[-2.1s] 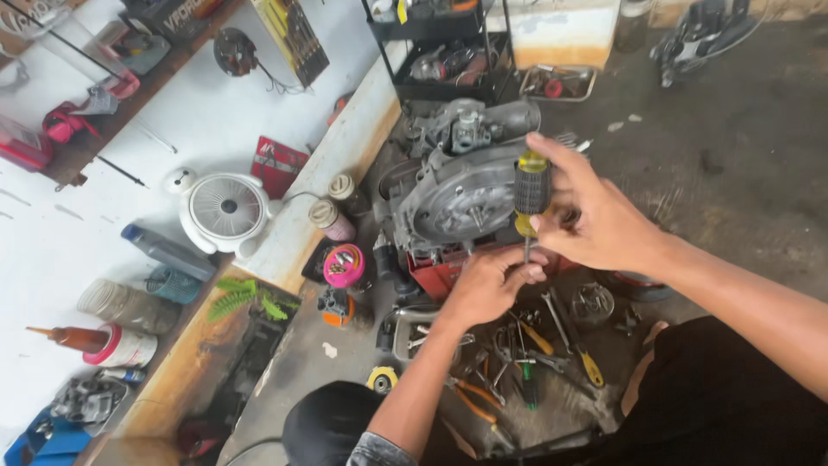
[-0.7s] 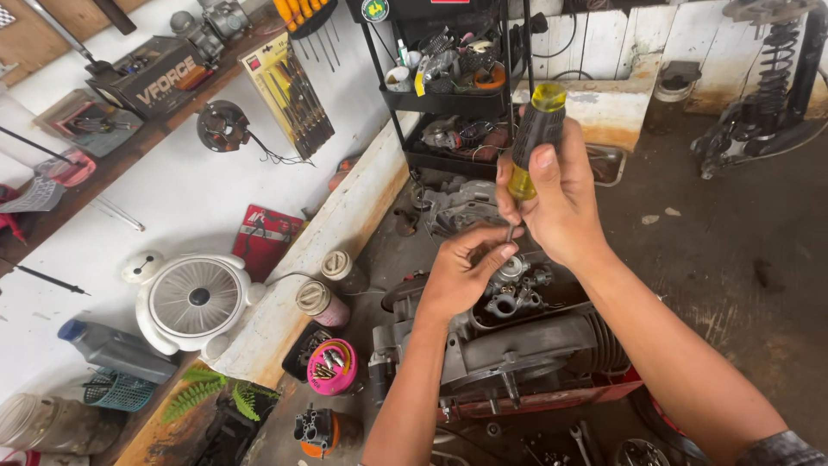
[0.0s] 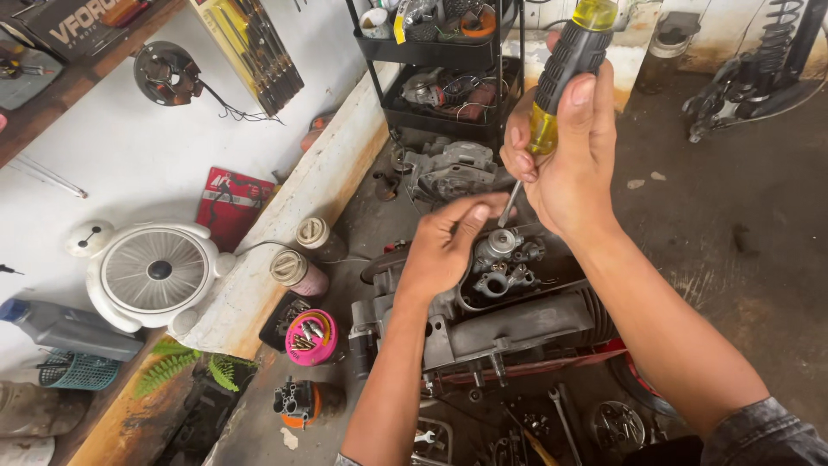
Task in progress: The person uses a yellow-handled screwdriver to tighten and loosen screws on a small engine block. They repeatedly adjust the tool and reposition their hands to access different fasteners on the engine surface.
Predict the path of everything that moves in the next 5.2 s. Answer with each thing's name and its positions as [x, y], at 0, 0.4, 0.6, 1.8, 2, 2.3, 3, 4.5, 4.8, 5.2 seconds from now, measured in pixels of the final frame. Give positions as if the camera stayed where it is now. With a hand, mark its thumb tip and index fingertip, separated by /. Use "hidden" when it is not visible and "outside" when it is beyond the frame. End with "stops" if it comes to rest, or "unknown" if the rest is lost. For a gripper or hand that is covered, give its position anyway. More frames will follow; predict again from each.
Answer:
yellow and black screwdriver: [556, 101] [535, 126] [539, 123] [547, 138] [549, 135] [552, 130] [555, 141] [559, 129] [560, 133] [547, 136]
left hand: [486, 210]/[504, 198] [502, 226]/[516, 218] [503, 224]/[515, 218] [498, 223]/[512, 234] [502, 226]/[518, 220] [501, 226]/[518, 225] [503, 226]/[519, 227] [510, 217]/[528, 212] [510, 222]/[528, 212] [509, 218]/[524, 219]
right hand: [582, 83]/[549, 35] [561, 108]/[510, 90] [573, 109]/[510, 90] [503, 123]/[517, 173] [513, 148]/[513, 160] [539, 146]/[526, 121] [517, 183]/[516, 83] [523, 126]/[523, 116] [524, 132]/[517, 138] [540, 160]/[523, 110]

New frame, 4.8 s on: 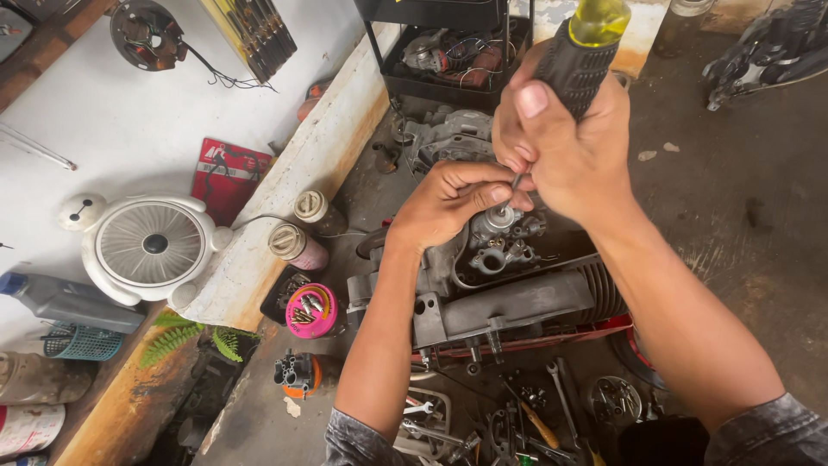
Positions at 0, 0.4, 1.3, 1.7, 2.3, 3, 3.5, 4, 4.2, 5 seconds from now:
yellow and black screwdriver: [564, 88] [549, 93] [532, 90] [534, 84] [539, 87] [524, 112] [531, 100] [530, 106] [530, 104] [536, 92]
left hand: [507, 193]/[528, 183] [507, 189]/[524, 190] [508, 193]/[534, 181] [506, 196]/[526, 193] [510, 197]/[533, 191] [519, 207]/[526, 194] [514, 204]/[521, 191] [515, 202]/[521, 191] [517, 206]/[521, 191] [517, 196]/[527, 192]
right hand: [523, 87]/[516, 95] [541, 120]/[524, 63] [533, 121]/[526, 80] [509, 152]/[503, 112] [522, 141]/[507, 111] [508, 176]/[497, 168] [508, 172]/[498, 150] [503, 184]/[493, 161] [507, 174]/[496, 152] [501, 176]/[495, 160]

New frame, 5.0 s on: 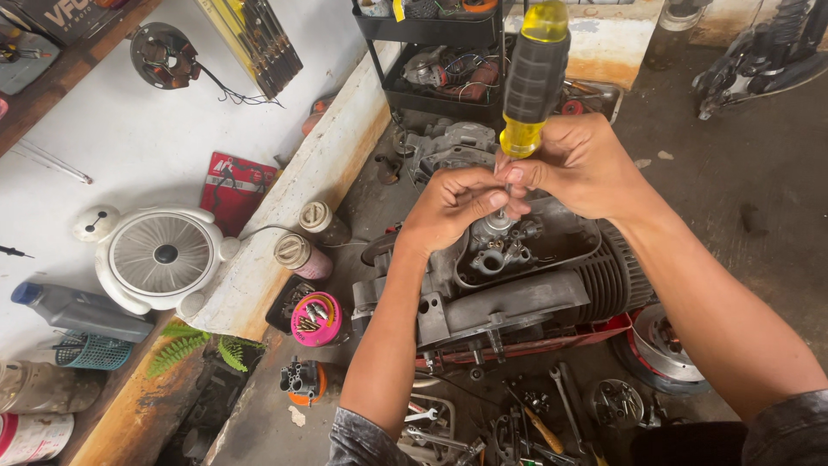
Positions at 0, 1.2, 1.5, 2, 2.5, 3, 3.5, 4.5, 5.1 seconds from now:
yellow and black screwdriver: [528, 104] [529, 112] [520, 114] [519, 103] [521, 107] [515, 114] [516, 103] [518, 113] [515, 103]
left hand: [514, 199]/[524, 195] [509, 202]/[518, 196] [511, 205]/[512, 191] [513, 205]/[515, 194] [515, 204]/[514, 196] [507, 210]/[512, 188] [501, 236]/[505, 196] [502, 223]/[497, 189] [504, 225]/[499, 195]

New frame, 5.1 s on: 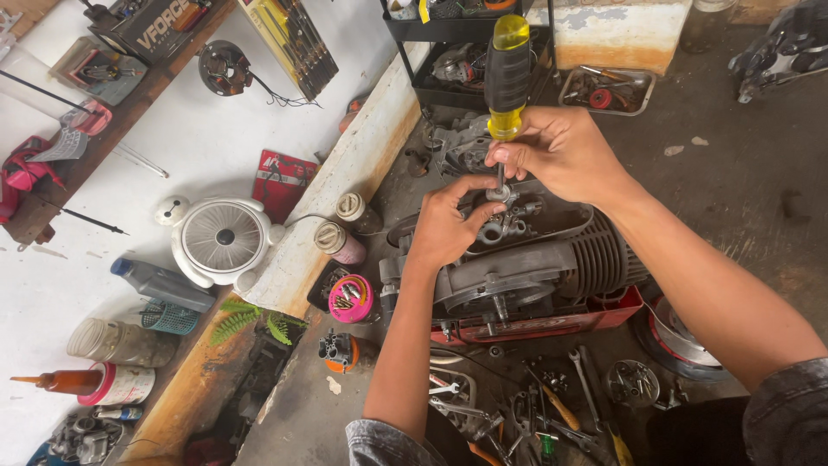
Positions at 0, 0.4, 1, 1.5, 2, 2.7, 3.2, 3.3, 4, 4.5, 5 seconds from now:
yellow and black screwdriver: [506, 98] [508, 98] [515, 94] [528, 78] [571, 55] [572, 306] [616, 364] [619, 362] [604, 354] [610, 353] [635, 350]
round metal carburetor cap with screw: [498, 194] [499, 193] [499, 193] [497, 191] [486, 185] [507, 357] [587, 378] [590, 374] [585, 377] [580, 372] [605, 393]
left hand: [503, 205]/[498, 179] [504, 204]/[498, 179] [501, 203]/[499, 179] [495, 199]/[495, 178] [482, 194]/[479, 177] [500, 363]/[506, 341] [579, 375]/[578, 367] [580, 375]/[583, 362] [581, 379]/[579, 364] [573, 371]/[576, 358] [604, 390]/[606, 387]
right hand: [493, 153]/[492, 147] [494, 155]/[496, 146] [497, 155]/[503, 141] [499, 140]/[504, 134] [527, 112]/[523, 99] [562, 346]/[558, 329] [600, 385]/[593, 349] [598, 380]/[603, 356] [599, 380]/[598, 352] [612, 377]/[626, 355] [642, 371]/[659, 353]

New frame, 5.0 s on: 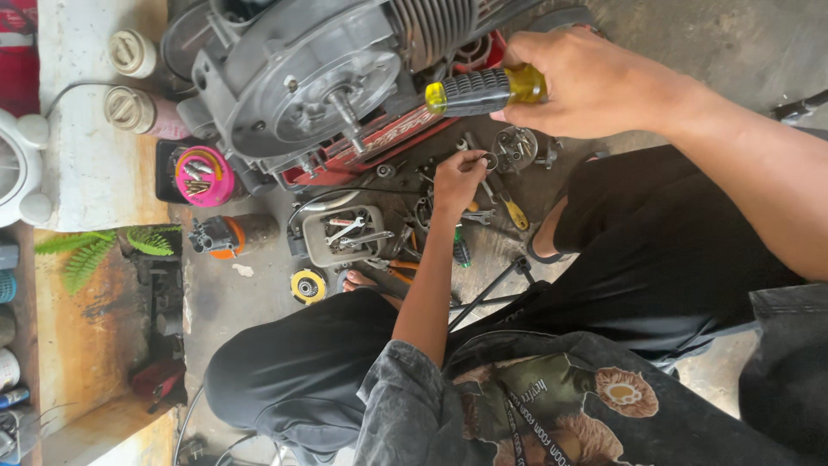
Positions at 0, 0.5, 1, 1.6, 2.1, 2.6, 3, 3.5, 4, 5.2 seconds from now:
yellow and black screwdriver: [494, 91] [524, 76] [495, 93] [471, 112] [483, 113] [491, 110] [483, 108] [467, 98] outside outside
round metal carburetor cap with screw: [486, 162] [488, 153] [453, 170] [415, 176] [440, 172] [445, 168] [444, 167] [443, 161] hidden hidden
left hand: [485, 160]/[487, 156] [488, 151]/[488, 149] [450, 167]/[452, 164] [411, 176]/[411, 170] [437, 169]/[438, 166] [445, 167]/[445, 166] [444, 167]/[443, 166] [431, 165]/[433, 160] [471, 180]/[452, 181] outside
right hand: [505, 112]/[520, 85] [536, 100]/[544, 67] [506, 116]/[519, 85] [480, 138]/[495, 121] [496, 132]/[493, 113] [506, 126]/[502, 104] [495, 125]/[492, 105] [479, 125]/[463, 97] [394, 69]/[393, 43] outside

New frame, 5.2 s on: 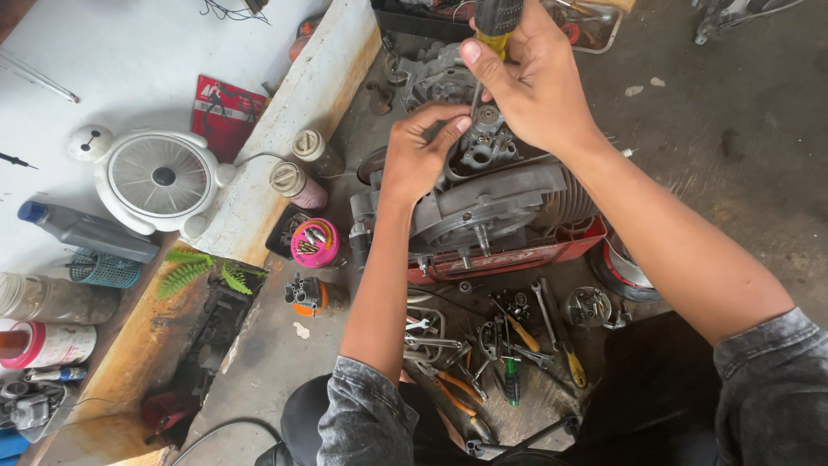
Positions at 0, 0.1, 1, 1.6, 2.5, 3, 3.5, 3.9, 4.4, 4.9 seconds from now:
yellow and black screwdriver: [495, 26] [492, 29] [505, 37] [509, 48] [496, 48] [488, 48] [488, 34] stops
right hand: [469, 50]/[470, 18] [465, 49]/[473, 33] [475, 29]/[462, 21] [477, 43]/[490, 86] unknown

